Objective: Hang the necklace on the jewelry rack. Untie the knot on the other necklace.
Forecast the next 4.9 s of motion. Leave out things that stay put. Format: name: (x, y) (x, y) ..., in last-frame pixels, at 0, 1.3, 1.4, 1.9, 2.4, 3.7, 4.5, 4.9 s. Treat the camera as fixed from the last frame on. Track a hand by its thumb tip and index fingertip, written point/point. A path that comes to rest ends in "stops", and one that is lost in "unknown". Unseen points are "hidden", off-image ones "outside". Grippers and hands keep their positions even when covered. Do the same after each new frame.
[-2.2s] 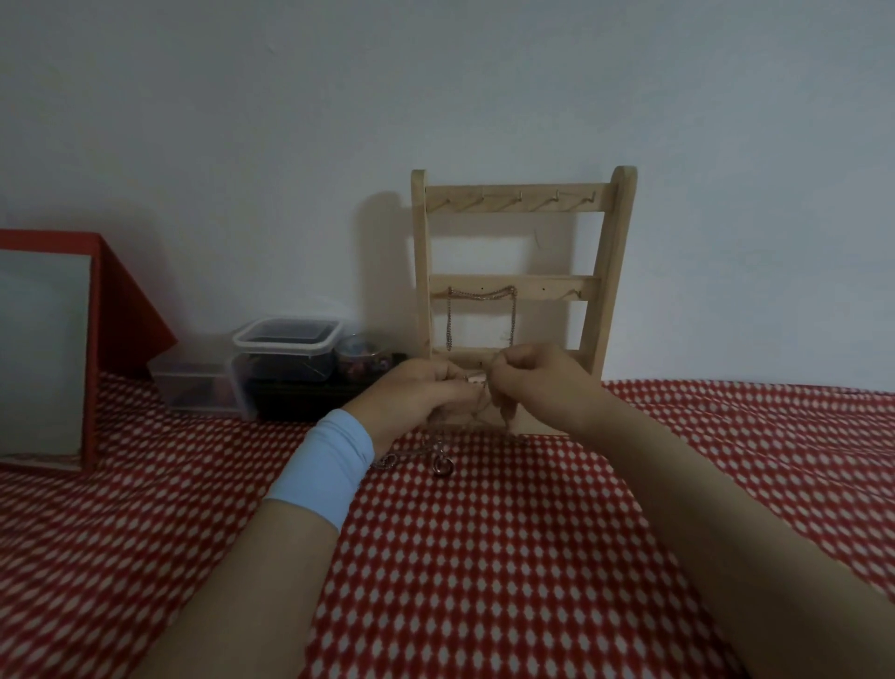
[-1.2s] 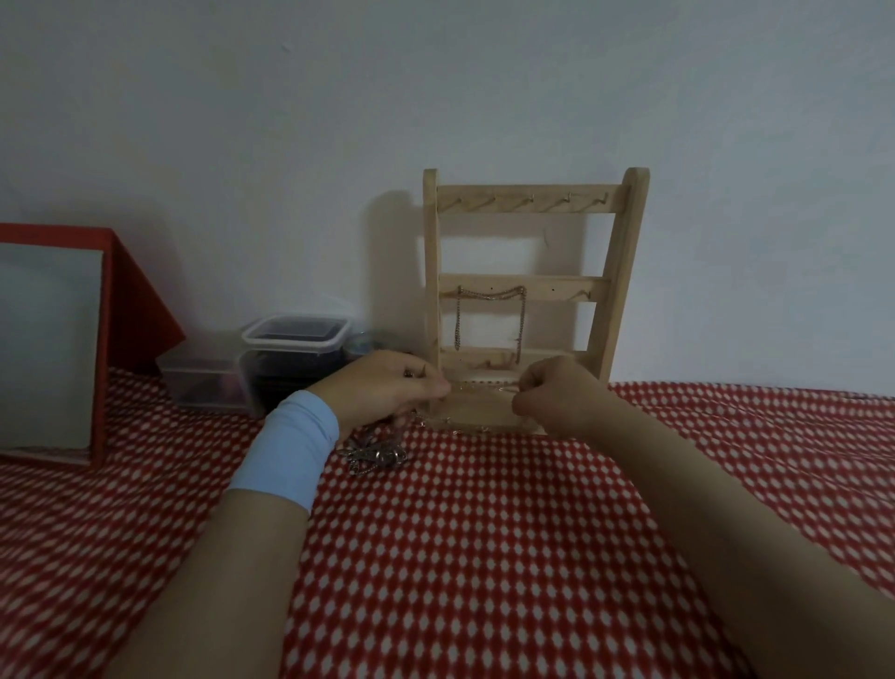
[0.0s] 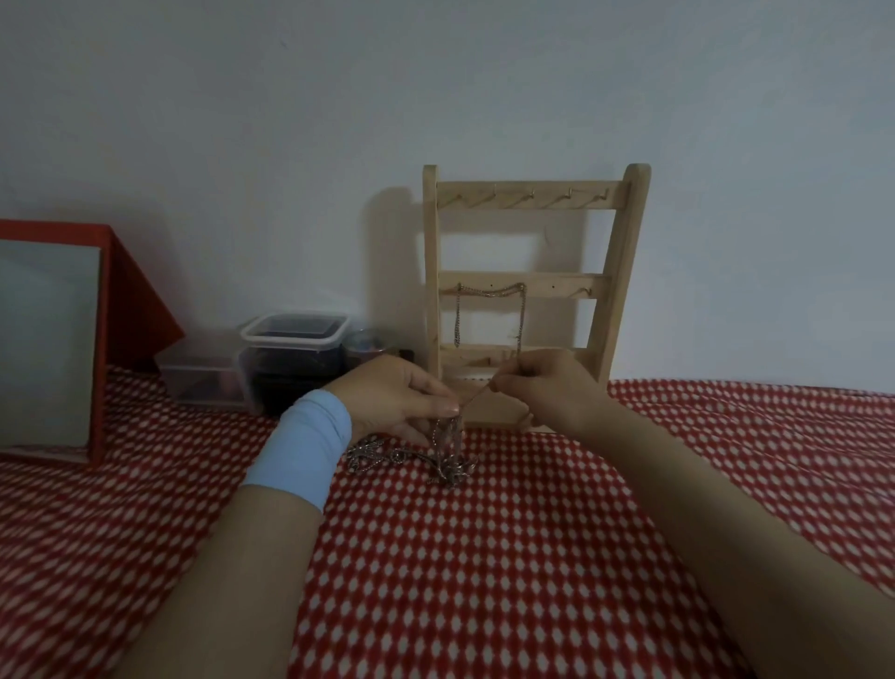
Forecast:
tangled silver necklaces with pendants: (442, 451) (457, 441) (456, 440) (457, 437) (469, 435) (472, 426) (491, 496) (488, 497)
left hand: (458, 411)/(464, 407) (480, 385)/(473, 389) (474, 388)/(471, 386) (469, 376)/(477, 393) (464, 363)/(473, 381) (414, 360)/(418, 384) (488, 451)/(491, 446) (492, 488)/(495, 482)
right hand: (495, 377)/(491, 388) (476, 385)/(465, 393) (473, 386)/(466, 395) (469, 401)/(467, 419) (472, 389)/(471, 400) (496, 371)/(498, 389) (499, 438)/(488, 399) (512, 498)/(506, 478)

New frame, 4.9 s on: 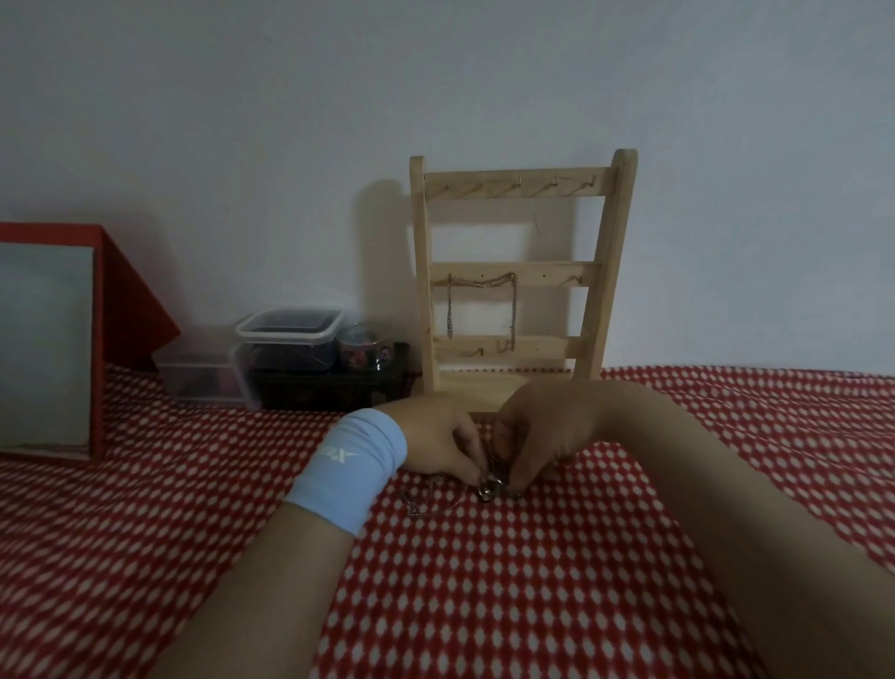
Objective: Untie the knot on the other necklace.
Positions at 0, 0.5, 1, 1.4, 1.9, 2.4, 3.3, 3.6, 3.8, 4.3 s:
tangled silver necklaces with pendants: (482, 484) (446, 448) (412, 441) (446, 433) (424, 409) (424, 445) (445, 414) (447, 411) (448, 406) (447, 416)
left hand: (486, 476)/(490, 470) (458, 404)/(461, 428) (401, 401)/(418, 394) (473, 408)/(475, 431) (396, 342)/(378, 365) (424, 424)/(432, 419) (455, 379)/(458, 410) (455, 374)/(455, 416) (454, 375)/(460, 393) (463, 409)/(465, 405)
right hand: (505, 485)/(500, 466) (473, 423)/(465, 413) (494, 329)/(478, 345) (518, 303)/(506, 305) (486, 367)/(480, 371) (477, 412)/(479, 423) (475, 419)/(474, 393) (464, 405)/(467, 400) (471, 389)/(472, 395) (471, 365)/(470, 397)

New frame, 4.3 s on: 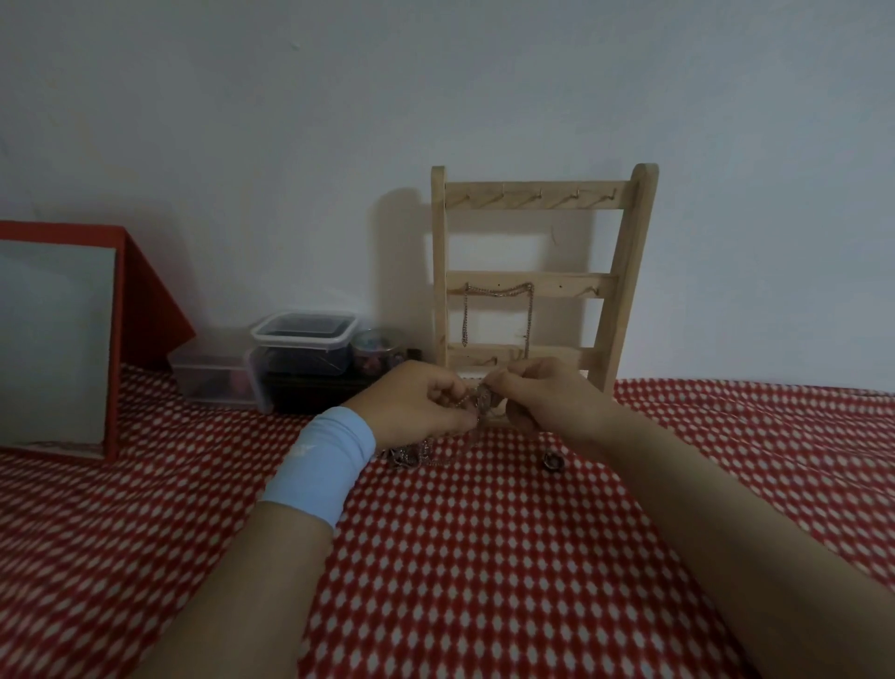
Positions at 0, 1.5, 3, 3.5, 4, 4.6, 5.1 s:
tangled silver necklaces with pendants: (461, 424) (446, 430) (452, 432) (466, 418) (460, 434) (449, 451) (454, 459)
left hand: (478, 418)/(479, 414) (423, 331)/(425, 321) (439, 391)/(455, 408) (443, 363)/(452, 367) (449, 427)/(450, 391) (414, 427)/(413, 428) (451, 456)/(456, 436)
right hand: (487, 374)/(484, 406) (496, 411)/(487, 431) (486, 399)/(515, 396) (513, 394)/(488, 401) (491, 358)/(484, 389) (507, 408)/(517, 422) (466, 452)/(459, 446)

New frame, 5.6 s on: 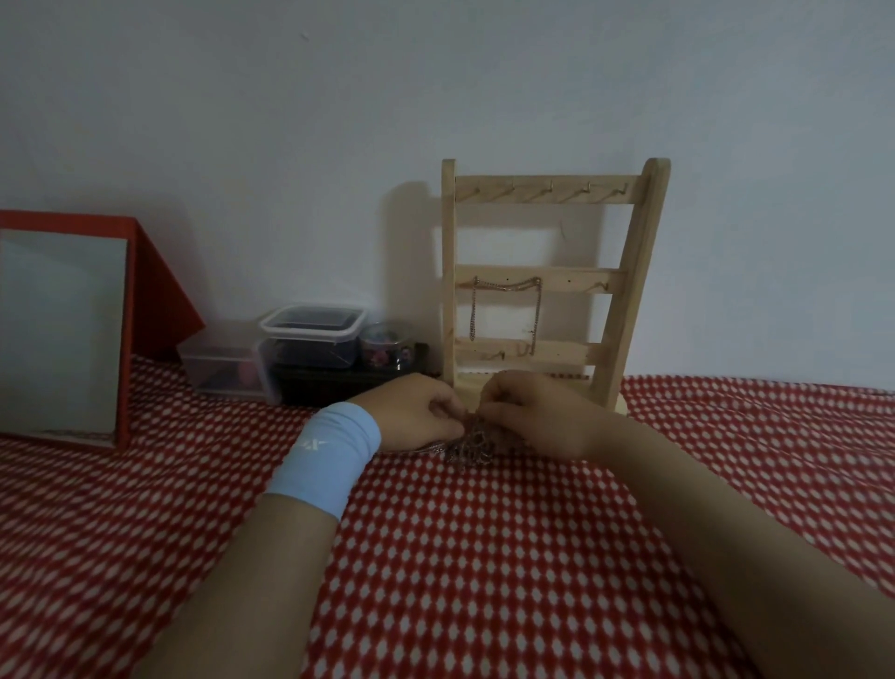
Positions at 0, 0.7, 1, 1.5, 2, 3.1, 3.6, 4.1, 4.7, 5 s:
tangled silver necklaces with pendants: (470, 442) (461, 410) (460, 436) (455, 435) (475, 408) (466, 444) stops
left hand: (469, 431)/(471, 423) (477, 426)/(475, 394) (474, 398)/(487, 400) (474, 396)/(471, 400) (445, 365)/(455, 373) (480, 390)/(481, 383) (480, 401)/(490, 389) (471, 373)/(467, 384) (469, 370)/(473, 394) (475, 406)/(485, 387)
right hand: (481, 404)/(483, 418) (493, 395)/(491, 396) (492, 395)/(492, 399) (487, 403)/(490, 407) (508, 384)/(508, 400) (479, 413)/(477, 415) (492, 380)/(494, 400) (495, 374)/(503, 395) (500, 388)/(518, 416) (516, 374)/(535, 396)

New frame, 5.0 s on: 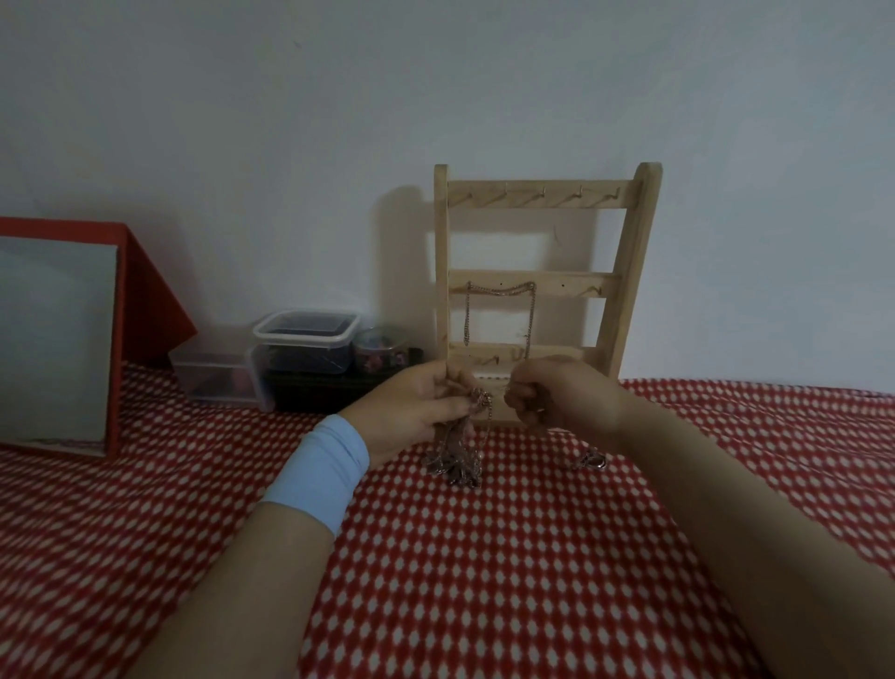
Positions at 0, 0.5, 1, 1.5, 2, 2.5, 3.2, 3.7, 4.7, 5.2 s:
tangled silver necklaces with pendants: (460, 445) (460, 442) (464, 449) (475, 431) (480, 425) (496, 405) (463, 464) (488, 462) (476, 447) (454, 435)
left hand: (470, 411)/(479, 393) (469, 393)/(483, 389) (487, 394)/(489, 383) (458, 374)/(455, 398) (435, 343)/(440, 363) (411, 327)/(410, 346) (399, 432)/(381, 439) (477, 479)/(477, 454) (476, 395)/(479, 403) (447, 371)/(448, 390)
right hand: (511, 379)/(529, 401) (485, 398)/(480, 402) (484, 372)/(471, 403) (488, 374)/(491, 413) (499, 409)/(529, 397) (537, 388)/(541, 377) (503, 443)/(501, 426) (488, 476)/(485, 447) (483, 424)/(481, 416) (488, 418)/(492, 428)

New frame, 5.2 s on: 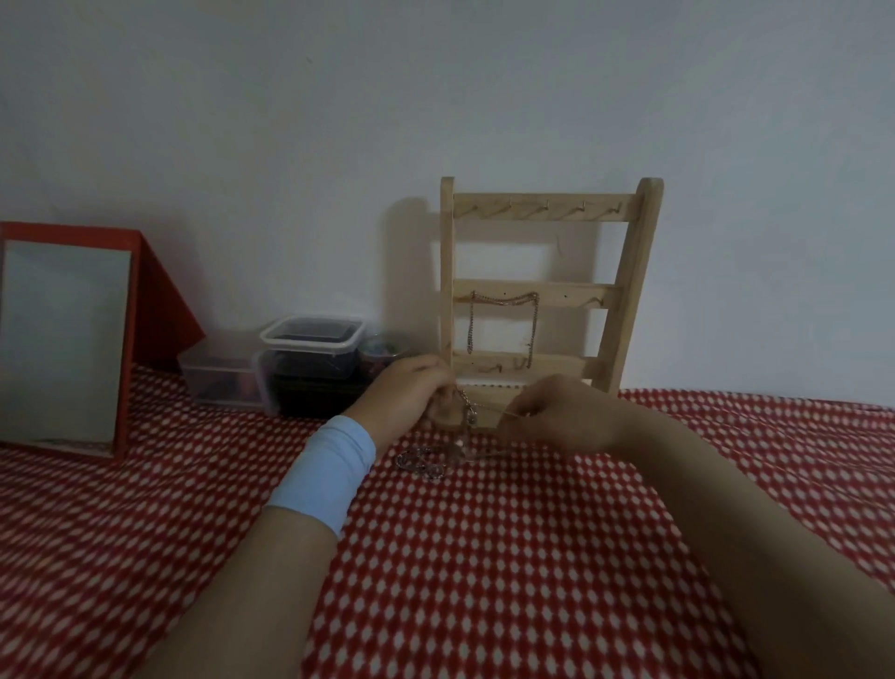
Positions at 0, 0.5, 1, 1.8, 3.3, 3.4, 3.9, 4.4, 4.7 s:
tangled silver necklaces with pendants: (456, 442) (460, 439) (466, 445) (484, 419) (467, 450) (466, 452) (471, 443) (482, 435) (488, 462)
left hand: (450, 379)/(451, 397) (472, 375)/(480, 390) (467, 361)/(476, 374) (479, 377)/(490, 385) (456, 454)/(464, 445) (471, 459)/(472, 430) (474, 402)/(474, 429) (497, 406)/(499, 420) (504, 450)/(500, 457)
right hand: (490, 426)/(494, 436) (493, 387)/(491, 399) (476, 421)/(478, 422) (496, 385)/(485, 402) (491, 411)/(485, 419) (492, 406)/(486, 414) (492, 383)/(494, 402) (503, 372)/(486, 379) (507, 382)/(494, 378)

